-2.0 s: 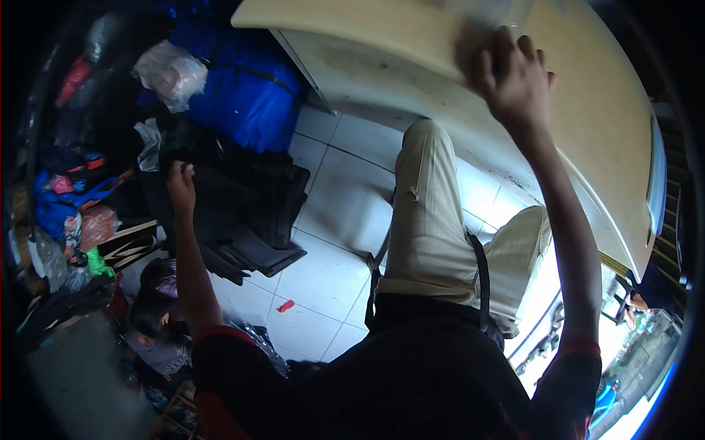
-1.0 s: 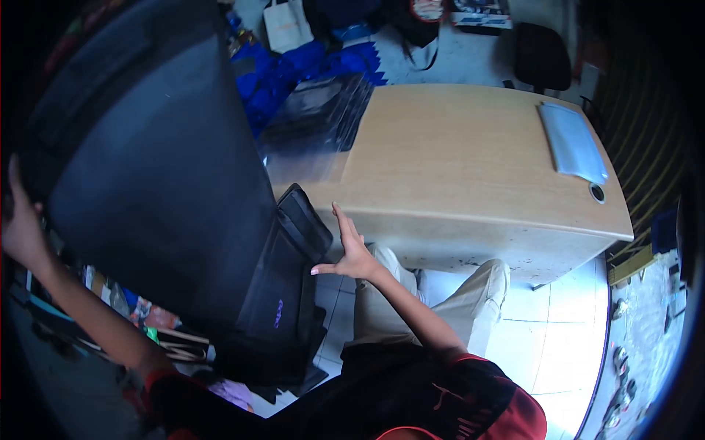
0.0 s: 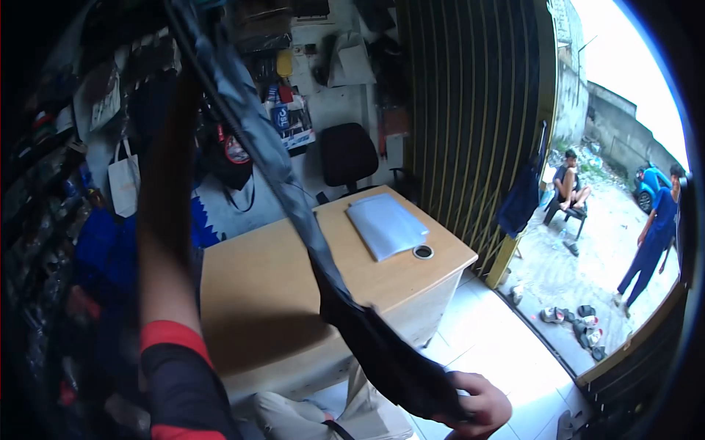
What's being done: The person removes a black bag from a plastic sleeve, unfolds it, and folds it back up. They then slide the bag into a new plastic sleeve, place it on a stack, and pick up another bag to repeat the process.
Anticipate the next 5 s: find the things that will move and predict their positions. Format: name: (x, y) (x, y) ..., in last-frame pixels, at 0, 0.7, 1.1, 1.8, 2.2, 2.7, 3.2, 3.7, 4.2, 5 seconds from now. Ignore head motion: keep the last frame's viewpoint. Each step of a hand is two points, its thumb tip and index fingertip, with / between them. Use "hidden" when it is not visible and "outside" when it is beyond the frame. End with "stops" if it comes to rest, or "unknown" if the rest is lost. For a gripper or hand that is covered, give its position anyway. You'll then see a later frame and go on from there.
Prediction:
black BenQ bag: (303, 225) (297, 291) (313, 298) (313, 298) (260, 296) (244, 312) (240, 302) (255, 307) (261, 315) (262, 321)
left hand: (173, 147)/(162, 136) (245, 279)/(241, 265) (231, 281)/(228, 272) (269, 369)/(257, 361) (239, 363)/(210, 356) (235, 388)/(219, 381) (263, 385)/(257, 360) (239, 382)/(250, 352) (249, 370)/(248, 347) (252, 378)/(247, 367)
right hand: (443, 411)/(421, 392) (272, 351)/(265, 329) (427, 360)/(429, 351) (346, 330)/(367, 315) (346, 318)/(376, 306) (349, 346)/(354, 322) (329, 370)/(311, 349) (344, 341)/(312, 325) (332, 341)/(314, 324) (336, 353)/(341, 337)

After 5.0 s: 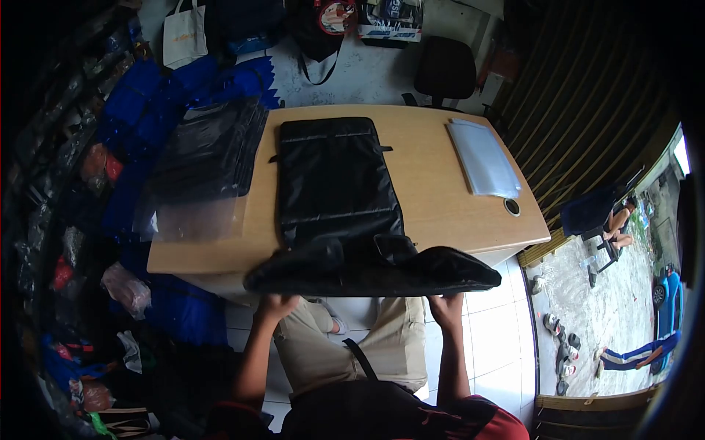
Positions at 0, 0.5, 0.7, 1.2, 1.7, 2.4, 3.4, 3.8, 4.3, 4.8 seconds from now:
black BenQ bag: (347, 220) (346, 209) (339, 204) (331, 204) (334, 202) (348, 188) stops
left hand: (308, 288)/(304, 272) (287, 206)/(294, 210) (297, 189)/(289, 183) (296, 203)/(287, 186) (316, 219)/(300, 194) (331, 197)/(314, 176) (511, 230)/(515, 220) (518, 212)/(522, 207) (512, 216)/(519, 195) (513, 216)/(519, 195)
right hand: (421, 286)/(429, 268) (410, 212)/(418, 194) (382, 175)/(393, 167) (368, 187)/(382, 169) (377, 187)/(392, 175) (526, 198)/(529, 188) (525, 188)/(523, 184) (525, 190)/(525, 187) (528, 185)/(527, 184) (538, 171)/(536, 168)

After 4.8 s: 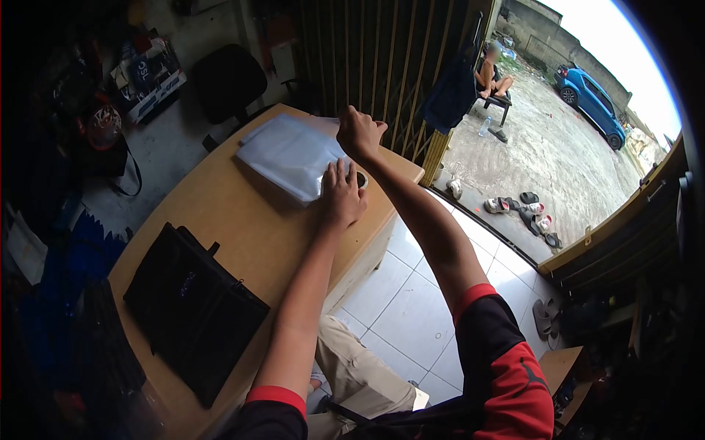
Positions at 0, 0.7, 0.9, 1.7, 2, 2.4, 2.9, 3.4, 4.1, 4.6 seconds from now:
clear plastic sleeve: (292, 154) (288, 129) (293, 97) (164, 189) (149, 213) (203, 284) (207, 309) (205, 294) (192, 305) (164, 310)
left hand: (360, 189)/(351, 162) (360, 189)/(349, 163) (361, 189)/(349, 163) (244, 242)/(237, 207) (139, 309)/(152, 290) (132, 295)/(136, 300) (154, 298)/(154, 304) (129, 240)/(143, 225) (236, 345)/(221, 315) (172, 325)/(158, 299)
right hand: (349, 124)/(345, 121) (323, 58)/(321, 54) (331, 3)/(325, 0) outside (246, 55)/(232, 55) (264, 212)/(242, 211) (263, 269)/(253, 261) (265, 273)/(254, 262) (261, 268)/(249, 257) (240, 326)/(258, 295)

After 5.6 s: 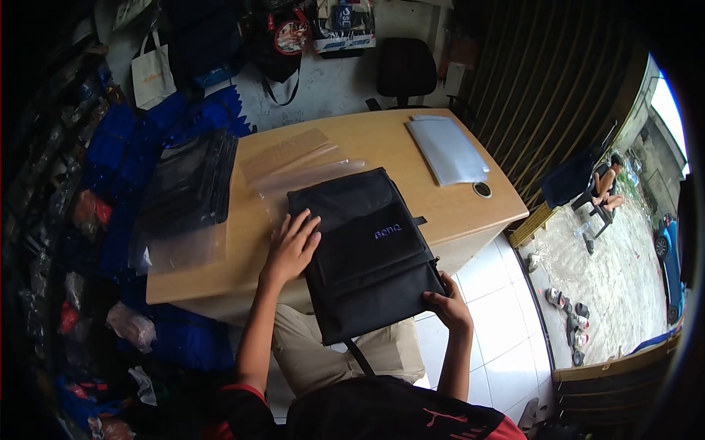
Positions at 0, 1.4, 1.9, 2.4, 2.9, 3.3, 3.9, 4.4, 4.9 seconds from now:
black BenQ bag: (363, 253) (382, 235) (391, 255) (405, 273) (395, 249) (400, 250) (386, 270) (386, 294) (396, 327)
left hand: (318, 237)/(317, 220) (349, 256)/(347, 250) (305, 306)/(329, 292) (367, 319)/(366, 305) (388, 319)/(378, 312) (402, 317)/(391, 323) (361, 263)/(348, 218) (353, 287)/(363, 232) (352, 301)/(336, 295)
right hand: (425, 295)/(429, 277) (471, 232)/(494, 221) (431, 304)/(433, 293) (435, 327)/(447, 306) (428, 321)/(439, 294) (394, 334)/(411, 298) (436, 324)/(432, 299) (449, 344)/(443, 334) (445, 372)/(435, 362)

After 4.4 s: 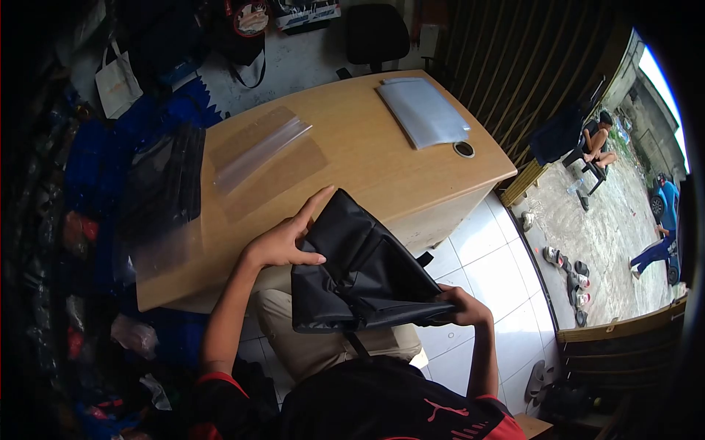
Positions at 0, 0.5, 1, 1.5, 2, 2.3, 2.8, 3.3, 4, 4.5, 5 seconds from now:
black BenQ bag: (363, 273) (379, 306) (431, 274) (373, 300) (372, 306) (374, 309) (375, 312) (377, 311) (376, 269) (370, 251) (350, 237)
clear plastic sleeve: (268, 163) (268, 163) (273, 157) (286, 168) (298, 181) (297, 179) (293, 178) (279, 173) (275, 169) (259, 173) (256, 175)
left hand: (325, 270)/(332, 208) (324, 285)/(308, 280) (290, 201)/(287, 194) (318, 215)/(316, 206) (338, 241)/(336, 226) (331, 230)/(330, 219) (330, 232)/(326, 227) (329, 234)/(322, 220) (322, 228)/(318, 213) (302, 236)/(308, 208) (287, 225)/(289, 197)
right hand: (440, 319)/(434, 309) (439, 348)/(429, 338) (453, 342)/(454, 321) (456, 350)/(449, 338) (453, 357)/(443, 344) (457, 360)/(450, 346) (459, 350)/(457, 337) (471, 333)/(463, 323) (463, 296)/(453, 281) (450, 287)/(436, 267) (429, 290)/(426, 275)

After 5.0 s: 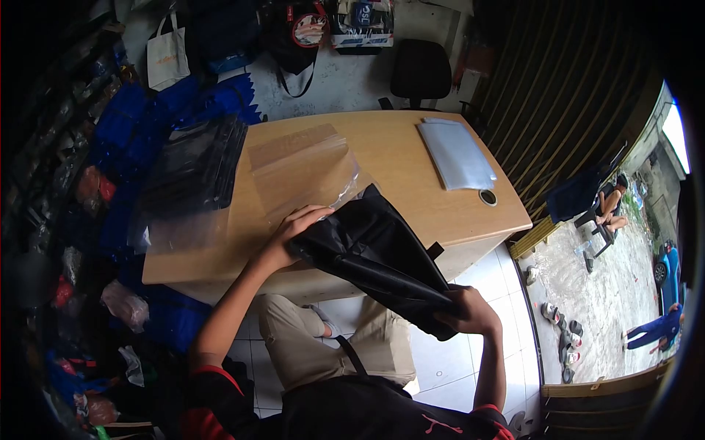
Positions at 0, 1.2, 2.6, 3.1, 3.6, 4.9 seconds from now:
black BenQ bag: (377, 258) (372, 241) (350, 294) (361, 285) (364, 263) (334, 250)
left hand: (323, 235)/(332, 209) (284, 218)/(297, 200) (313, 231)/(326, 219) (299, 241)/(323, 228) (280, 251)/(305, 228) (279, 240)/(279, 223)
right hand: (440, 318)/(440, 305) (415, 311)/(422, 302) (438, 343)/(433, 328) (441, 334)/(438, 320) (422, 321)/(422, 309) (364, 321)/(377, 317)

